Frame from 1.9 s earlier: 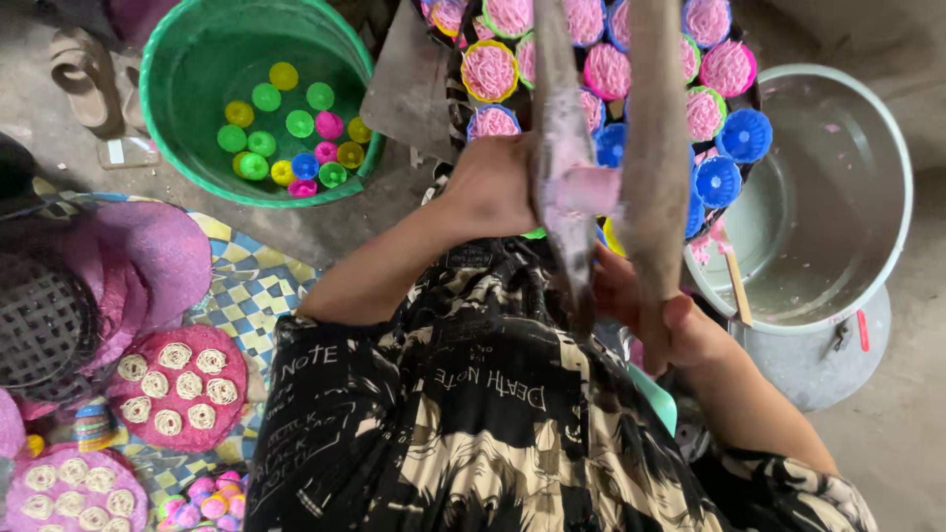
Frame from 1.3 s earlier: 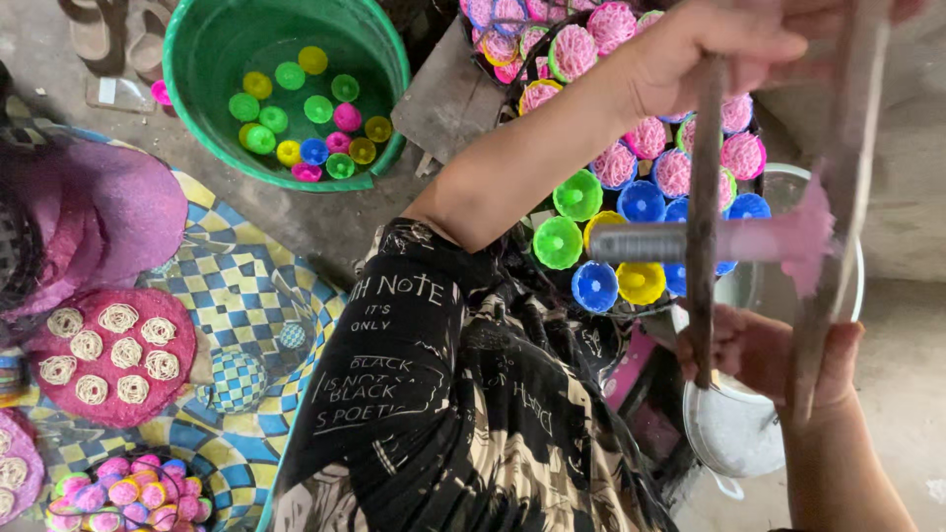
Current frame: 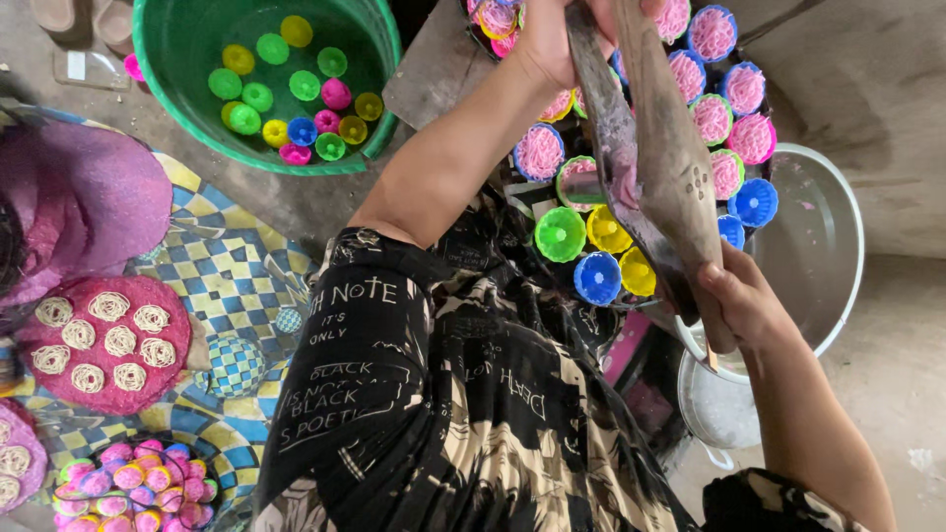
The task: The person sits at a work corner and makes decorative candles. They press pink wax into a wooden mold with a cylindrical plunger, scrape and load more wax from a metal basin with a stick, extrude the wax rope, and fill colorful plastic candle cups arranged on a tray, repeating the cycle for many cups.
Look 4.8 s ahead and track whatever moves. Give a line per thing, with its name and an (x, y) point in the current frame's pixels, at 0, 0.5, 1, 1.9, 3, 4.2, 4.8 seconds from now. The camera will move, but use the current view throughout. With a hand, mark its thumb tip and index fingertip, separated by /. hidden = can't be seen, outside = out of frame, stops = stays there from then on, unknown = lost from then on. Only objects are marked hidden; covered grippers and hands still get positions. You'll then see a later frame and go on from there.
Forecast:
wooden press handle with white plunger: (680, 180) (678, 195) (695, 222) (653, 229) (651, 221) (923, 406) (730, 143)
wooden mold with metal cylinder: (618, 180) (627, 199) (637, 224) (603, 239) (607, 221) (621, 137) (592, 58)
flat wooden stick: (716, 330) (716, 330) (716, 330) (716, 330) (716, 330) (716, 330) (664, 291)
left hand: outside/(615, 27) outside unknown
right hand: (713, 268)/(678, 244) (716, 285)/(675, 255) (746, 292)/(668, 301) (698, 296)/(671, 314) (676, 312)/(635, 297) outside (662, 276)/(690, 273)

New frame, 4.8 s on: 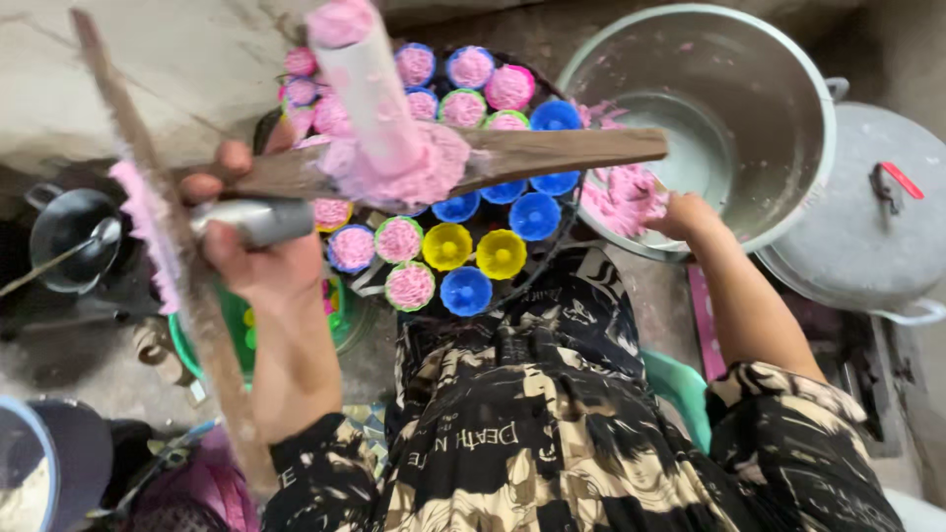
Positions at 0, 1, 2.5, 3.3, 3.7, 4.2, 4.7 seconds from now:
wooden press handle with white plunger: (392, 155) (472, 159) (480, 193) (584, 279) (590, 262) (609, 248) (629, 261)
wooden mold with metal cylinder: (174, 244) (281, 179) (256, 214) (630, 196) (610, 163) (652, 176) (592, 141)
flat wooden stick: (658, 219) (604, 210) (618, 227) (890, 133) (855, 212) (861, 164) (835, 149)
left hand: (224, 228)/(219, 185) (325, 191)/(319, 157) (320, 230)/(309, 185) (609, 206)/(615, 172) (582, 165)/(586, 144) (626, 183)/(618, 158) (585, 141)/(583, 121)
right hand: (637, 211)/(666, 184) (586, 200)/(609, 226) (623, 228)/(624, 232) (817, 174)/(823, 120) (775, 187)/(786, 172) (728, 190)/(768, 161) (806, 152)/(859, 130)

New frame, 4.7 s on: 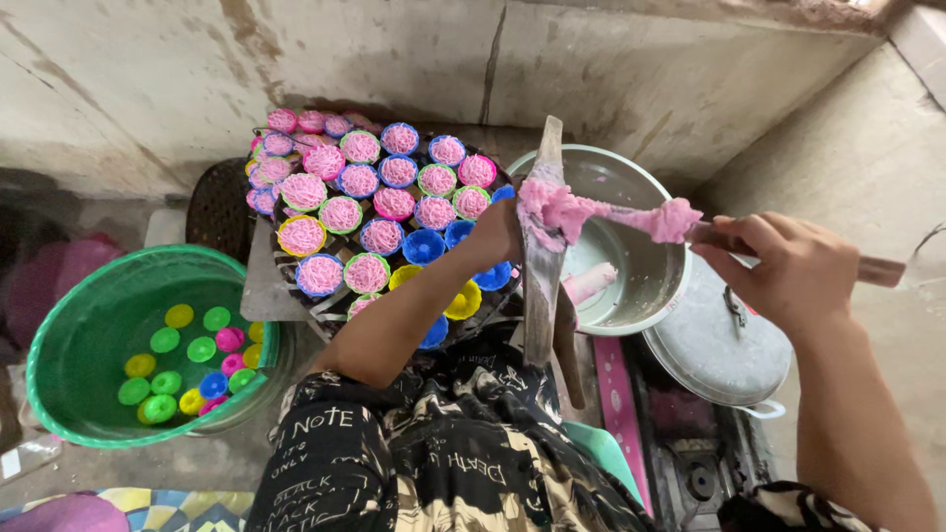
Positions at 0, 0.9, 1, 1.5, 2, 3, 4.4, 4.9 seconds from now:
wooden press handle with white plunger: (568, 332) (560, 332) (557, 308) (560, 302) (558, 304) (546, 319) (564, 258) (584, 207)
wooden mold with metal cylinder: (544, 229) (547, 245) (524, 221) (531, 217) (534, 213) (523, 227) (425, 264) (580, 275)
flat wooden stick: (724, 236) (711, 255) (740, 214) (652, 273) (632, 268) (644, 239) (614, 343) (599, 331)
left hand: (539, 228)/(537, 213) (535, 246)/(529, 242) (530, 223)/(525, 219) (539, 222)/(537, 206) (535, 224)/(532, 208) (552, 249)/(559, 227) (478, 199)/(493, 169) (561, 292)/(569, 241)
right hand: (703, 244)/(734, 232) (664, 245)/(657, 229) (722, 221)/(727, 213) (654, 275)/(659, 265) (629, 272)/(645, 264) (641, 263)/(650, 258) (629, 361)/(632, 354) (607, 344)/(605, 340)

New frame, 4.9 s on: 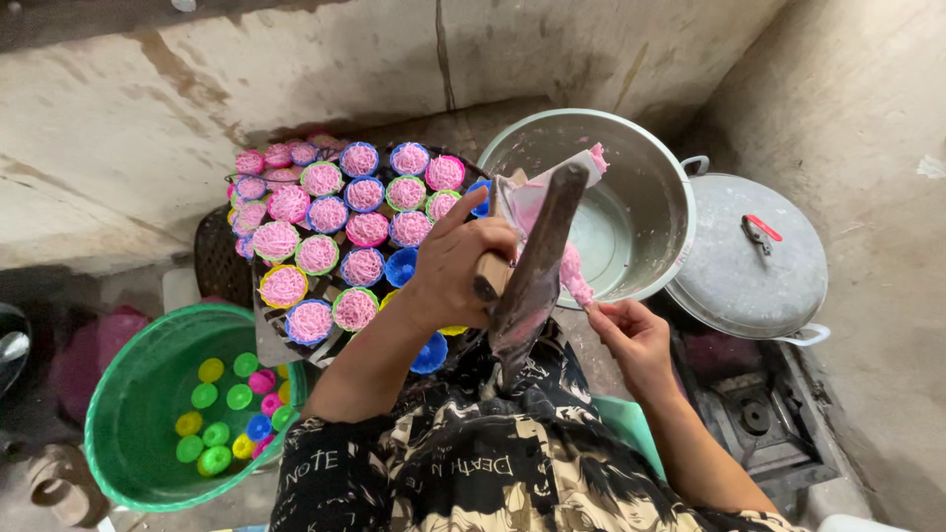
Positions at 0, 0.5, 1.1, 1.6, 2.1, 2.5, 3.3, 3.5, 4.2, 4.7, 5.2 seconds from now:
wooden press handle with white plunger: (520, 207) (412, 210) (528, 249) (431, 210) (409, 232) (515, 207) (490, 177) (466, 187) (466, 201) (474, 209) (486, 220)
wooden mold with metal cylinder: (532, 273) (281, 288) (201, 289) (357, 272) (406, 261) (418, 312) (457, 225) (436, 235) (442, 237) (449, 243) (458, 260)
flat wooden stick: (588, 303) (573, 281) stops
left hand: (520, 293)/(513, 244) (331, 243)/(324, 220) (242, 331)/(237, 283) (361, 292)/(347, 259) (408, 280)/(394, 259) (346, 176)/(329, 32) (300, 111)/(352, 85) (287, 126)/(331, 122) (300, 143)/(346, 151) (301, 135)/(343, 140) (303, 134)/(342, 127)
right hand: (595, 316)/(593, 312) (628, 228)/(609, 218) (545, 247)/(499, 223) (442, 275)/(416, 155) (437, 310)/(407, 199) (562, 266)/(470, 272) (561, 199)/(541, 238) (540, 214)/(511, 240) (537, 235)/(527, 251) (552, 248)/(534, 255) (559, 240)/(543, 289)

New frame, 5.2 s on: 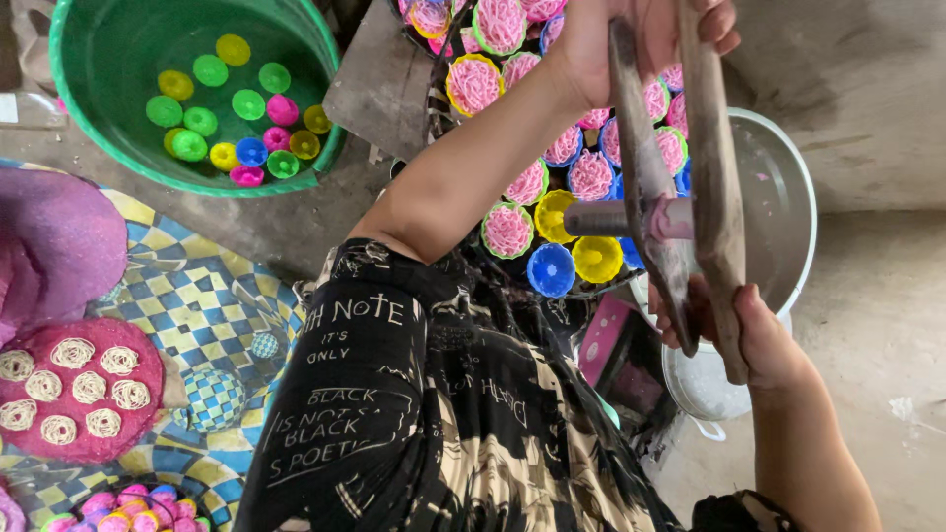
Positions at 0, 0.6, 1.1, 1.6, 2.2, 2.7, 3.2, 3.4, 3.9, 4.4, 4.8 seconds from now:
wooden press handle with white plunger: (715, 214) (659, 192) (644, 201) (647, 215) (845, 206) (737, 341) (767, 229) (661, 127) (502, 69) (442, 58) (601, 140)
wooden mold with metal cylinder: (647, 219) (604, 201) (597, 210) (607, 232) (774, 210) (665, 275) (536, 122) (428, 71) (296, 63) (362, 85) (564, 81)
flat wooden stick: (654, 286) (654, 286) (654, 286) (654, 286) (654, 286) (654, 286) (654, 286) (654, 286) (628, 274) (622, 288) (596, 273)
left hand: outside outside/(593, 13) outside/(583, 26) outside/(632, 8) (753, 178)/(766, 167) (594, 280)/(614, 270) (613, 159)/(645, 81) (512, 73)/(515, 31) (341, 50)/(352, 21) (332, 38)/(375, 19) (564, 94)/(579, 67)
right hand: (761, 292)/(662, 290) (695, 260)/(666, 287) (674, 270)/(656, 291) (693, 289)/(655, 305) (924, 160)/(912, 156) (791, 319)/(818, 314) (861, 331)/(871, 319) (733, 250)/(778, 212) (623, 279)/(638, 275) (642, 307)/(639, 291) (602, 269)/(599, 271)

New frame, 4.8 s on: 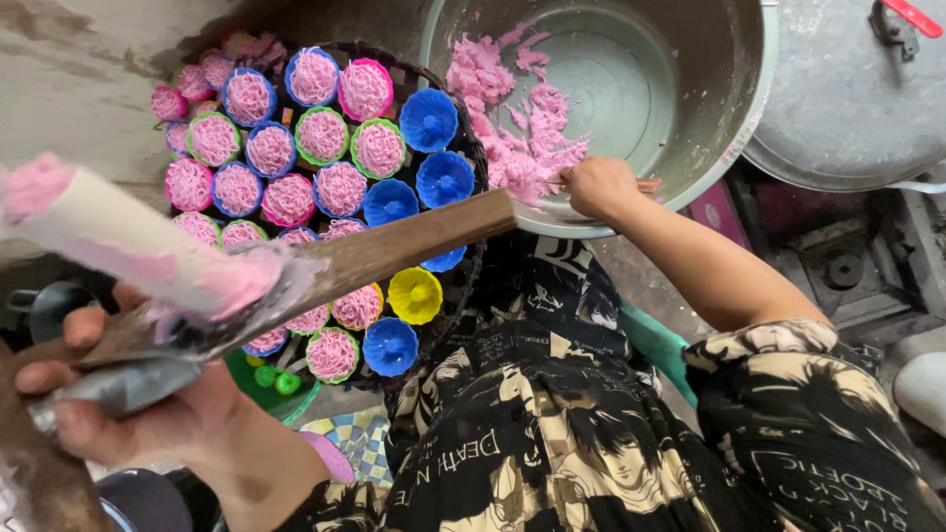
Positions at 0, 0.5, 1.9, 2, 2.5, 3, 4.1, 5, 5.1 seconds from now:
wooden press handle with white plunger: (236, 296) (398, 148) (465, 129) (465, 131) (446, 142) (422, 203) (477, 149) (524, 208) (520, 187)
wooden mold with metal cylinder: (44, 421) (164, 222) (305, 194) (303, 197) (283, 207) (285, 212) (516, 116) (557, 115) (540, 90)
flat wooden stick: (591, 182) (644, 195) (569, 169) (570, 168) (583, 158) (663, 70) (720, 142) (621, 176) (637, 160)
left hand: (72, 410)/(61, 383) (292, 196)/(239, 164) (414, 171)/(375, 125) (411, 173)/(375, 126) (392, 183)/(353, 135) (357, 224)/(330, 181) (518, 131)/(503, 95) (551, 127)/(532, 93) (529, 118)/(512, 86)
right hand: (574, 186)/(579, 187) (626, 210)/(613, 211) (556, 175)/(558, 156) (558, 179)/(562, 164) (576, 177)/(576, 155) (684, 106)/(678, 74) (584, 167)/(549, 155) (605, 193)/(574, 177) (648, 195)/(621, 178)

